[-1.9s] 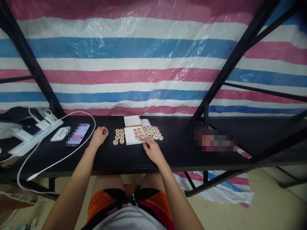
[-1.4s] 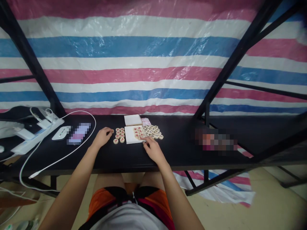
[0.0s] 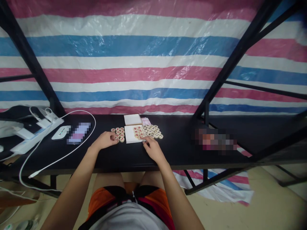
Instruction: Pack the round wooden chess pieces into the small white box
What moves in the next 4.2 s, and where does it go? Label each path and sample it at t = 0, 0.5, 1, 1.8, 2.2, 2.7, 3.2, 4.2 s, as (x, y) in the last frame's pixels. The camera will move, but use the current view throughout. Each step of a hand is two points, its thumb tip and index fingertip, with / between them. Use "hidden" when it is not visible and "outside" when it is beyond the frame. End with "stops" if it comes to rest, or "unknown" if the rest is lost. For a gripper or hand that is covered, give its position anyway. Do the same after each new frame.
round wooden chess piece with red character: (136, 135) (136, 135) (136, 135) (136, 135) (137, 134) (137, 134) (117, 127) (112, 133)
left hand: (118, 141)/(112, 141) (119, 138)/(114, 141) (119, 139)/(114, 141) (123, 134)/(121, 136) (138, 136)/(137, 137) (137, 136)/(137, 137) (121, 128)/(120, 126) (113, 133)/(112, 135)

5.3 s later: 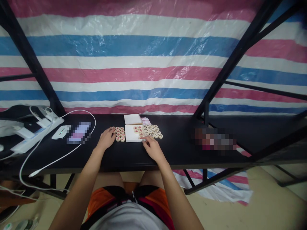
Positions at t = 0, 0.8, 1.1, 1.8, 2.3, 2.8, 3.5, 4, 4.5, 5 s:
round wooden chess piece with red character: (141, 135) (141, 135) (141, 135) (138, 132) (112, 136) (113, 136) stops
left hand: (115, 133)/(115, 128) (117, 131)/(119, 128) (138, 138)/(140, 138) (137, 133)/(136, 133) (112, 138)/(111, 138) (113, 140)/(115, 137) (114, 139)/(116, 137) (116, 141)/(116, 142) (116, 141)/(117, 140) (117, 140)/(120, 139)

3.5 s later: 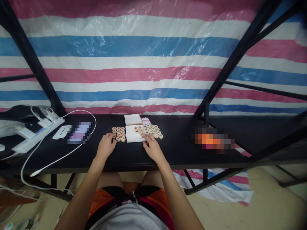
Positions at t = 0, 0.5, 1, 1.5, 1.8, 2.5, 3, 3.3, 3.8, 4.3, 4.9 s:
round wooden chess piece with red character: (141, 133) (141, 133) (141, 133) (141, 133) (141, 133) (141, 135) (144, 135) (144, 134) (114, 139) stops
left hand: (114, 140)/(116, 137) (116, 141)/(117, 142) (116, 141)/(117, 140) (118, 140)/(120, 139) (132, 140)/(134, 138) (143, 138)/(144, 139) (144, 137)/(146, 138) (145, 138)/(144, 138) (114, 139)/(114, 138) (111, 141)/(111, 141) (113, 142)/(114, 136)

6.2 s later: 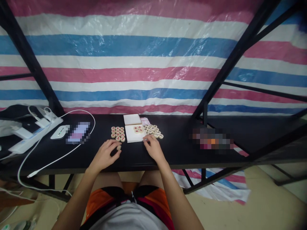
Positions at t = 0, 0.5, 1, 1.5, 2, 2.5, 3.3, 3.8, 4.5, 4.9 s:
round wooden chess piece with red character: (119, 148) (113, 143) (113, 140) stops
round wooden chess piece with red character: (136, 131) (136, 131) (136, 131) (136, 131) (136, 131) (136, 131) (137, 130) (136, 131) (135, 147) (129, 148)
left hand: (119, 149)/(122, 144) (112, 145)/(116, 142) (113, 144)/(116, 141) (116, 146)/(119, 142) (114, 144)/(115, 142) (114, 144)/(115, 141) (115, 145)/(117, 144) (115, 145)/(117, 145) (125, 151)/(128, 148) (127, 153)/(131, 147)
right hand: (145, 140)/(143, 139) (145, 140)/(143, 140) (145, 141)/(143, 140) (145, 140)/(143, 140) (145, 140)/(143, 140) (146, 140)/(143, 139) (138, 130)/(138, 130) (137, 132)/(136, 131) (137, 149)/(134, 147) (135, 150)/(132, 149)

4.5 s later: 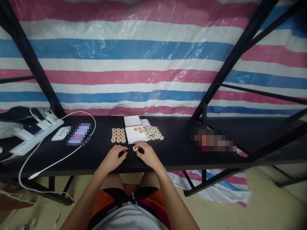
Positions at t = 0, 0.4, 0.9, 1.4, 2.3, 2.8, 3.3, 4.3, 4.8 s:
round wooden chess piece with red character: (136, 148) (129, 149) (118, 142) (107, 139) (109, 140) stops
round wooden chess piece with red character: (136, 130) (136, 130) (136, 130) (136, 130) (136, 130) (137, 128) (138, 130) (109, 136) (110, 136)
left hand: (126, 152)/(129, 149) (128, 155)/(132, 149) (118, 144)/(118, 142) (108, 140)/(110, 138) (115, 139)/(115, 137) (137, 131)/(138, 130) (138, 134)/(140, 133) (111, 136)/(112, 135) (112, 136)/(113, 135)
right hand: (138, 150)/(135, 149) (135, 151)/(133, 150) (138, 148)/(135, 148) (139, 147)/(135, 148) (141, 145)/(138, 142) (141, 145)/(140, 138) stops

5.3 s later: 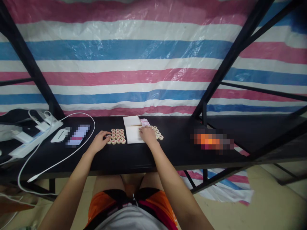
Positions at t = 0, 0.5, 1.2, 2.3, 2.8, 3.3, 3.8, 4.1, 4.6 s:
round wooden chess piece with red character: (141, 132) (140, 133) (131, 145) (105, 134) (107, 136) (108, 134) stops
left hand: (111, 136)/(112, 134) (109, 135)/(111, 134) (123, 146)/(126, 152) (107, 133)/(104, 133) (108, 134)/(107, 136) (111, 137)/(110, 134) (110, 136)/(112, 132) (111, 136)/(112, 131) (101, 138)/(108, 130)
right hand: (142, 131)/(141, 130) (141, 132)/(140, 130) (133, 148)/(129, 144) (138, 143)/(136, 137) stops

